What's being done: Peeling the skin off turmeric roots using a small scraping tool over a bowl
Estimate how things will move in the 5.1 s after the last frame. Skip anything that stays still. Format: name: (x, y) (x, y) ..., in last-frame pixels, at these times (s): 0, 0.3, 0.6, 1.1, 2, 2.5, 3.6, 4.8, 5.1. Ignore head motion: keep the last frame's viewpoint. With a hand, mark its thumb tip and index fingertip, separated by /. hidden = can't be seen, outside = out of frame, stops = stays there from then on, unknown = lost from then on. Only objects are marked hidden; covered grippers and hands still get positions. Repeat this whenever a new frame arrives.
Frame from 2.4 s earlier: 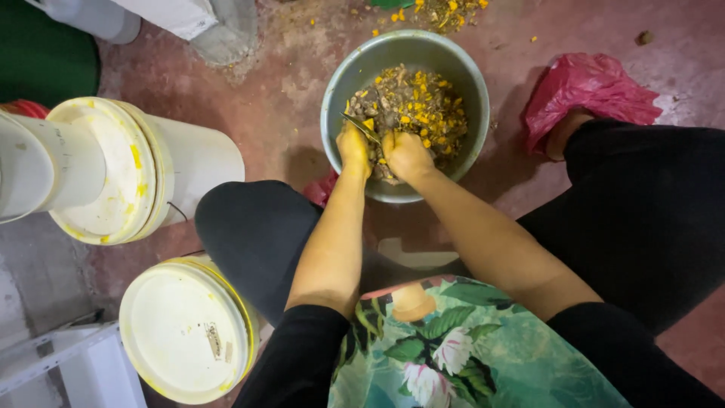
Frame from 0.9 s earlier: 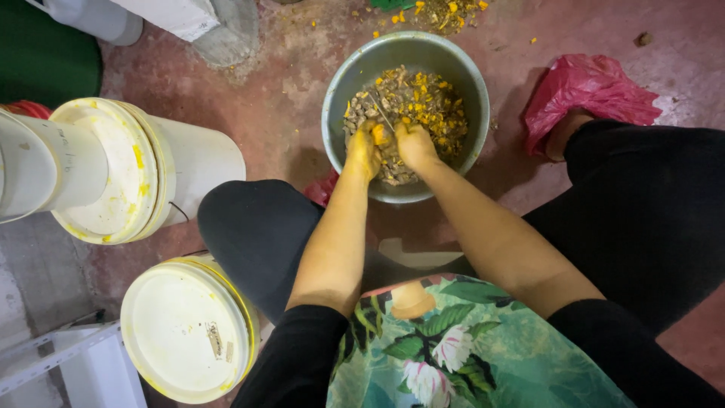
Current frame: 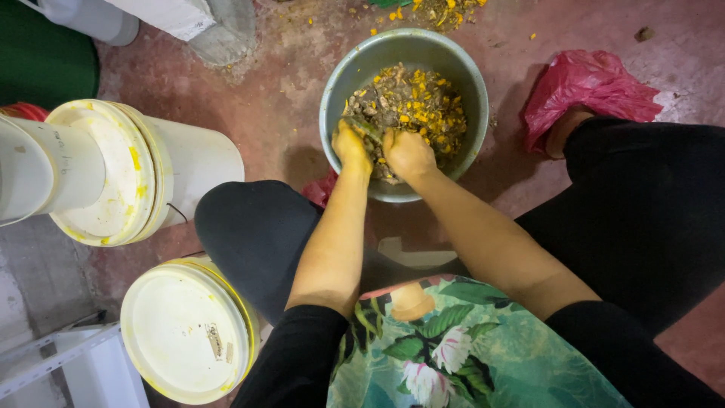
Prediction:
small scraping knife: (365, 128) (371, 125) (360, 128) (390, 120) (381, 131) (364, 126) (363, 129) (365, 118) (361, 128)
peeled orange turmeric root: (358, 133) (356, 125) (359, 130) (379, 130) (380, 141) (360, 128) (363, 123) stops
left hand: (345, 115)/(353, 119) (343, 115)/(359, 117) (345, 110)/(357, 112) (368, 115)/(374, 118) (372, 112)/(376, 119) (347, 108)/(360, 116) (360, 110)/(366, 117) (353, 109)/(361, 121) (352, 106)/(365, 117)
right hand: (389, 137)/(394, 148) (391, 131)/(395, 148) (389, 137)/(394, 149) (409, 139)/(410, 133) (392, 141)/(394, 148) (388, 129)/(392, 142) (386, 132)/(392, 146) (390, 125)/(393, 141) (387, 132)/(390, 146)

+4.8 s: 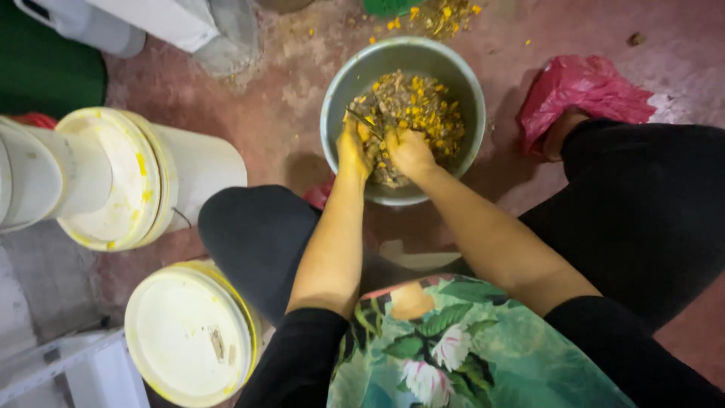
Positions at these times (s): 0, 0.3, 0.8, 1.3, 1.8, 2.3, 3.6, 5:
small scraping knife: (366, 122) (362, 133) (386, 119) (364, 129) (390, 117) (363, 129) (359, 135) (359, 134)
right hand: (391, 130)/(394, 145) (388, 136)/(391, 151) (403, 138)/(401, 138) (392, 142)/(395, 148) (404, 132)/(404, 135) (388, 132)/(394, 148) (385, 138)/(390, 151) (384, 137)/(389, 153)

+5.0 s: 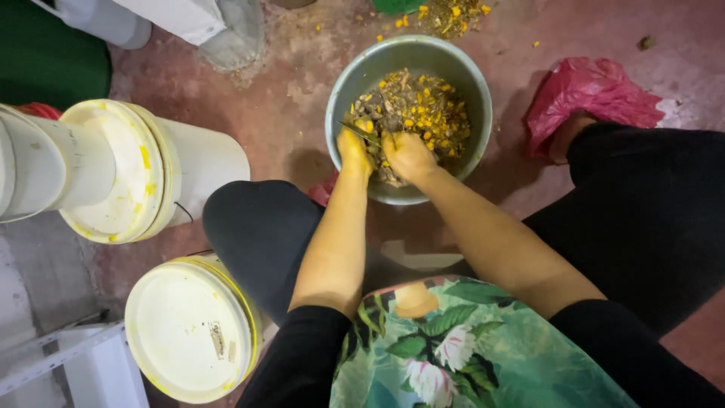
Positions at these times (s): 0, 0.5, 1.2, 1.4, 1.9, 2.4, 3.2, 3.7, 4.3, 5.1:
small scraping knife: (361, 133) (404, 126) (361, 133) (363, 131) (382, 126) (384, 124) (365, 134) (367, 133) (369, 132) hidden
peeled orange turmeric root: (364, 127) (407, 142) (365, 127) (366, 128) (370, 131) (379, 140) (368, 130) (411, 149) (375, 133) (388, 132)
left hand: (365, 118)/(368, 120) (364, 121)/(373, 123) (358, 117)/(364, 120) (355, 121)/(364, 123) (355, 113)/(369, 123) (372, 133)/(376, 137) (357, 113)/(365, 121) (399, 146)/(396, 143) (357, 117)/(359, 130) (384, 109)/(397, 121)
right hand: (386, 136)/(391, 152) (414, 148)/(417, 150) (385, 135)/(391, 151) (389, 138)/(392, 149) (396, 140)/(397, 138) (396, 141)/(400, 147) (390, 138)/(394, 152) (415, 148)/(418, 154) (390, 136)/(394, 147) (410, 159)/(411, 158)

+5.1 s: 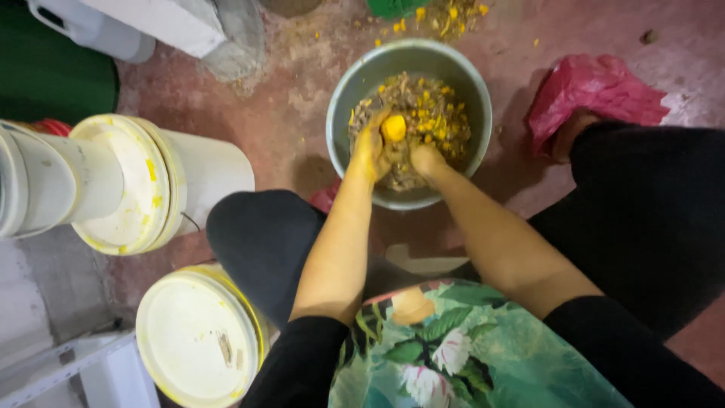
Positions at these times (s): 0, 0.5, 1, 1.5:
peeled orange turmeric root: (393, 128) (322, 50) hidden hidden
left hand: (389, 105)/(402, 116) (325, 56)/(329, 57) (373, 131)/(370, 133) (389, 132)/(391, 123)
right hand: (417, 155)/(418, 154) (432, 147)/(434, 152) (435, 150)/(434, 147) (443, 159)/(444, 156)

